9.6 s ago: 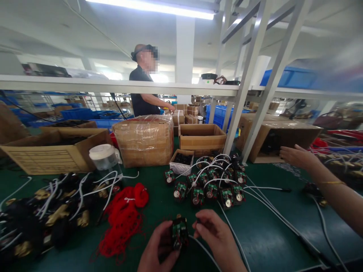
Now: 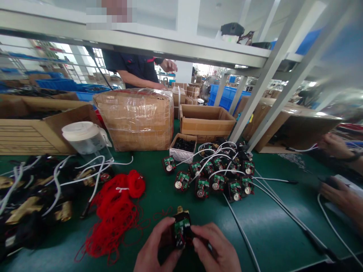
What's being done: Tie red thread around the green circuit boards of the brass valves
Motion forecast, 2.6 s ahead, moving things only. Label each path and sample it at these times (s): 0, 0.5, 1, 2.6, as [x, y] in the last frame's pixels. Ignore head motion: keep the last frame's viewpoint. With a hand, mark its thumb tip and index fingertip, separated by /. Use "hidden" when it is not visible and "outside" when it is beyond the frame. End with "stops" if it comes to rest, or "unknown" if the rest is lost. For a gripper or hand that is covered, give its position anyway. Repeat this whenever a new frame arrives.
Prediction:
brass valve with green circuit board and white cable: [181, 230] [181, 230] [181, 230] [298, 215]
right hand: [194, 241]/[191, 231] [194, 239]/[190, 237] [192, 239]/[191, 245] [280, 216]/[267, 205]

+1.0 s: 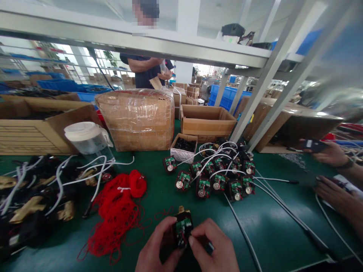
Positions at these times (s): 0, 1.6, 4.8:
brass valve with green circuit board and white cable: [183, 229] [233, 192] hidden
left hand: [175, 246]/[174, 223] [236, 206]/[215, 180] unknown
right hand: [194, 238]/[192, 244] [281, 215]/[268, 205] unknown

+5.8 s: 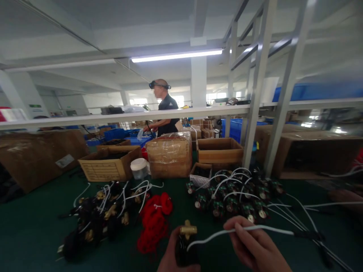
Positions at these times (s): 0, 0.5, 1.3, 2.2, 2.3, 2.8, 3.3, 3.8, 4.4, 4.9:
brass valve with green circuit board and white cable: [187, 243] [201, 243] [199, 240] [204, 244] [203, 243] stops
strand of red thread: hidden hidden hidden hidden hidden hidden hidden hidden [169, 220] [193, 235]
left hand: [197, 268]/[188, 229] [202, 271]/[199, 230] [190, 257]/[199, 223] [197, 258]/[203, 228] [197, 258]/[203, 226] [198, 256]/[202, 226] [200, 258]/[205, 228] [189, 268]/[187, 230] [184, 230]/[190, 230] [193, 238]/[193, 237]
right hand: [235, 221]/[228, 230] [228, 212]/[228, 220] [226, 236]/[222, 240] [237, 242]/[228, 237] [233, 245]/[225, 241] [211, 257]/[214, 258] [210, 252]/[212, 257] [217, 253]/[221, 264] [219, 242]/[218, 250] [202, 249]/[197, 246]

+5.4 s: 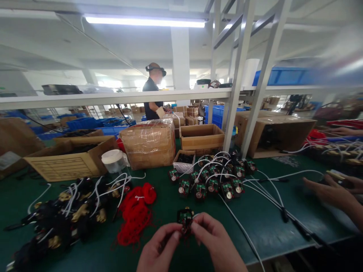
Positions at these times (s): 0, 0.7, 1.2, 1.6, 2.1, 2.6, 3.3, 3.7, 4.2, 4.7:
strand of red thread: [187, 225] [191, 227] [191, 225] [186, 220] [184, 219] [184, 214] [183, 210] [184, 210] [183, 210] [182, 207]
left hand: [180, 234]/[182, 229] [182, 229]/[190, 227] [189, 230]/[188, 232] [187, 220]/[184, 223] [187, 211]/[183, 215] [186, 209]/[183, 212] [183, 203]/[180, 207] [176, 195]/[178, 207] [183, 207]/[180, 204] [180, 208]/[179, 200]
right hand: [191, 224]/[193, 232] [196, 225]/[197, 229] [196, 218]/[193, 224] [190, 217]/[187, 218] [186, 221]/[184, 218] [187, 214]/[187, 212] [187, 206]/[189, 210] [189, 203]/[187, 209] [186, 207]/[186, 208] [185, 205]/[184, 206]

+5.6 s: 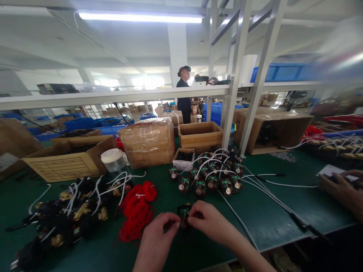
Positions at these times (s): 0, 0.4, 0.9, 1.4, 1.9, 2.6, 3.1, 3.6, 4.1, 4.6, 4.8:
brass valve with green circuit board and white cable: [184, 216] [184, 216] [184, 216] [184, 216] [184, 213] [179, 210] stops
strand of red thread: [184, 220] [183, 215] [184, 212] [184, 208] [185, 208] [181, 207] [181, 207] [181, 207] [182, 207] [184, 209] [185, 210]
left hand: [178, 223]/[181, 224] [177, 216]/[182, 217] [176, 210]/[181, 212] [176, 208]/[182, 208] [177, 207]/[183, 207] [177, 207]/[180, 205] [178, 209]/[181, 205] [179, 208]/[180, 206] [179, 206]/[180, 208] [180, 209]/[181, 212] [180, 210]/[181, 213]
right hand: [190, 223]/[190, 223] [190, 216]/[191, 218] [191, 214]/[190, 216] [192, 209]/[190, 213] [193, 207]/[191, 209] [188, 207]/[184, 207] [188, 207]/[184, 207] [187, 206]/[183, 208] [188, 206]/[184, 207] [192, 206]/[189, 209] [192, 207]/[189, 208]

